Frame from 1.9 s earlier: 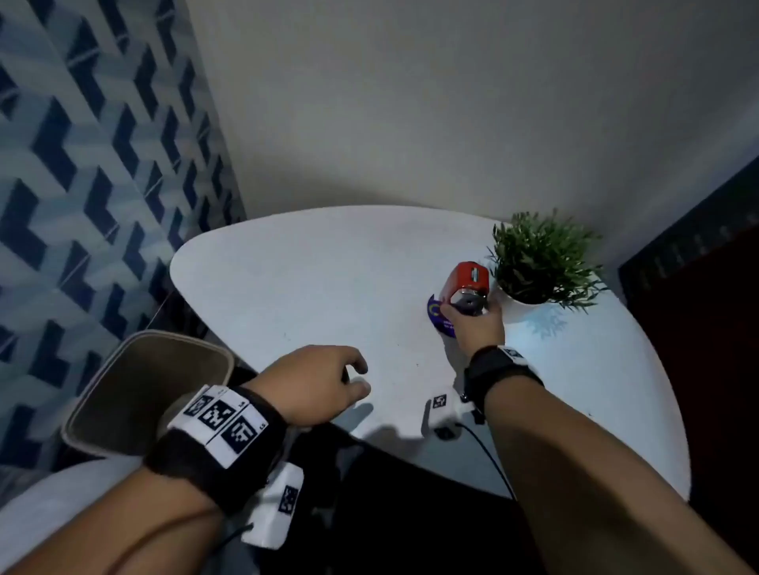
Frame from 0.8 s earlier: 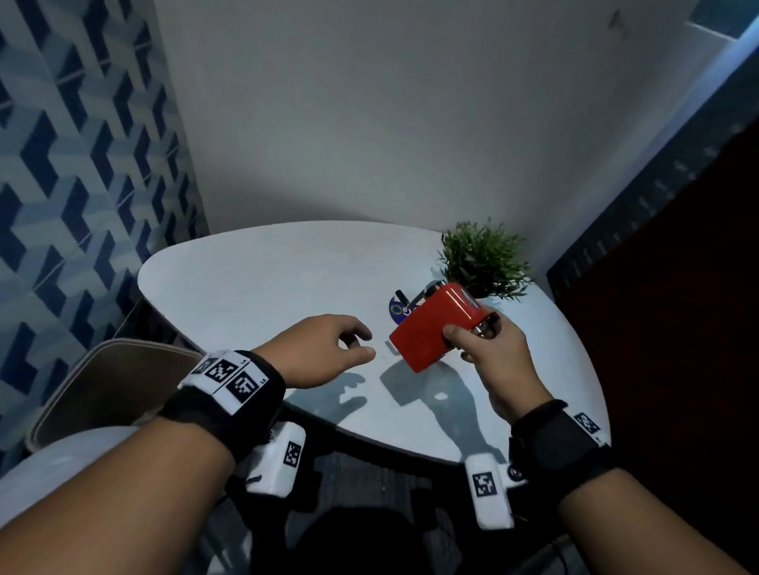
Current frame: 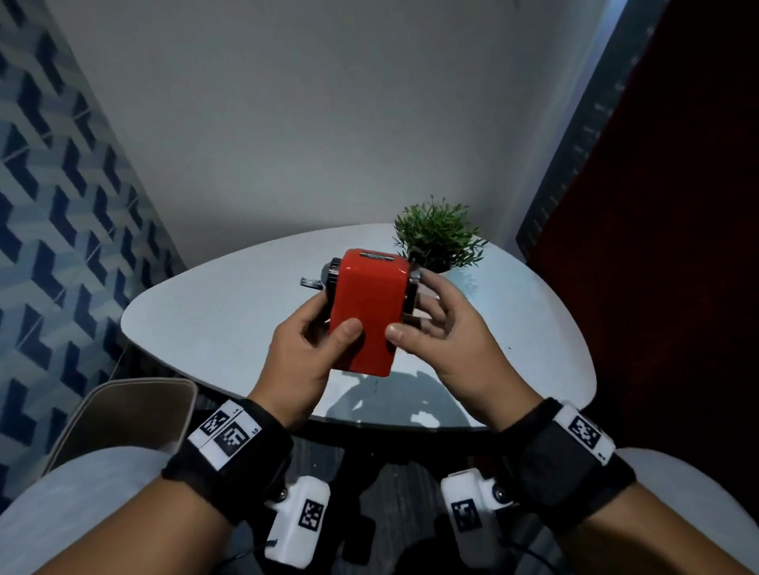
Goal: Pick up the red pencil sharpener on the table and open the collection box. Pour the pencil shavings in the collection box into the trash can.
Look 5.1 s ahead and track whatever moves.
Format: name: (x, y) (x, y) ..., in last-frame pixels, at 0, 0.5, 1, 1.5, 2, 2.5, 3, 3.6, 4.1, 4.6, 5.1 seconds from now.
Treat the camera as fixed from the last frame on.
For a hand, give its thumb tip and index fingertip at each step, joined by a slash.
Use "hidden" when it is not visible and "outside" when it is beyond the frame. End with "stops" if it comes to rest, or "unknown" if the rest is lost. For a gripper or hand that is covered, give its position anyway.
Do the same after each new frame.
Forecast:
red pencil sharpener: (369, 311) (371, 292) (372, 277) (364, 280) (356, 311) (303, 287) (328, 310) (347, 315) (349, 354) (341, 368) (344, 370)
clear plastic collection box: hidden (403, 317) (401, 309) (399, 318) (399, 331) (433, 336) (406, 392) (397, 382) (402, 385) (406, 387) (409, 389)
left hand: (357, 318)/(354, 294) (363, 318)/(335, 302) (350, 296)/(354, 296) (345, 305)/(331, 288) (350, 352)/(351, 305) (312, 319)/(301, 280) (331, 343)/(320, 299) (341, 353)/(340, 300) (323, 354)/(310, 332) (304, 359)/(296, 344) (326, 360)/(321, 345)
right hand: (384, 337)/(403, 279) (367, 348)/(383, 306) (373, 334)/(393, 297) (386, 335)/(392, 304) (386, 353)/(393, 314) (436, 360)/(447, 330) (407, 414)/(422, 391) (378, 311)/(387, 256) (350, 373)/(359, 321) (342, 390)/(350, 342) (412, 421)/(420, 386)

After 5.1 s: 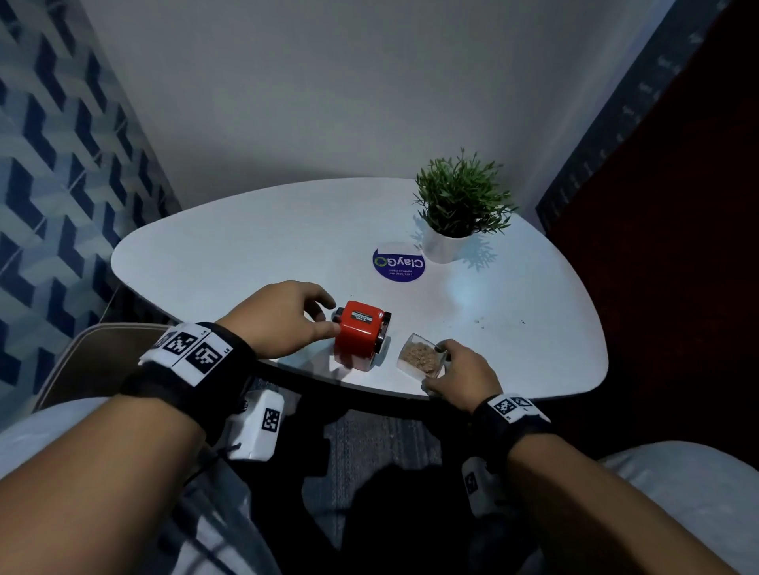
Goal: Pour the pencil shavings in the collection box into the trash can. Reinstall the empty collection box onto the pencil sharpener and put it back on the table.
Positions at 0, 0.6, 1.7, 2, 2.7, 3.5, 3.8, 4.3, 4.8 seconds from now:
red pencil sharpener: (359, 334) (359, 334) (359, 334) (359, 334) (359, 334) (359, 334) (359, 334) (367, 336) (382, 324)
clear plastic collection box: (420, 357) (391, 327) (50, 365) (61, 379) (173, 330) (394, 234) (452, 310) (456, 324) (448, 331)
left hand: (343, 323)/(337, 305) (381, 371)/(390, 297) (66, 385)/(65, 337) (29, 408)/(72, 347) (47, 378)/(74, 335) (394, 280)/(377, 200) (435, 353)/(439, 270) (358, 363)/(365, 306) (372, 355)/(379, 298)
right hand: (423, 390)/(432, 355) (405, 367)/(406, 302) (399, 377)/(392, 311) (398, 375)/(391, 318) (400, 360)/(396, 308) (421, 336)/(429, 258) (451, 350)/(461, 296) (457, 356)/(465, 308) (450, 359)/(462, 312)

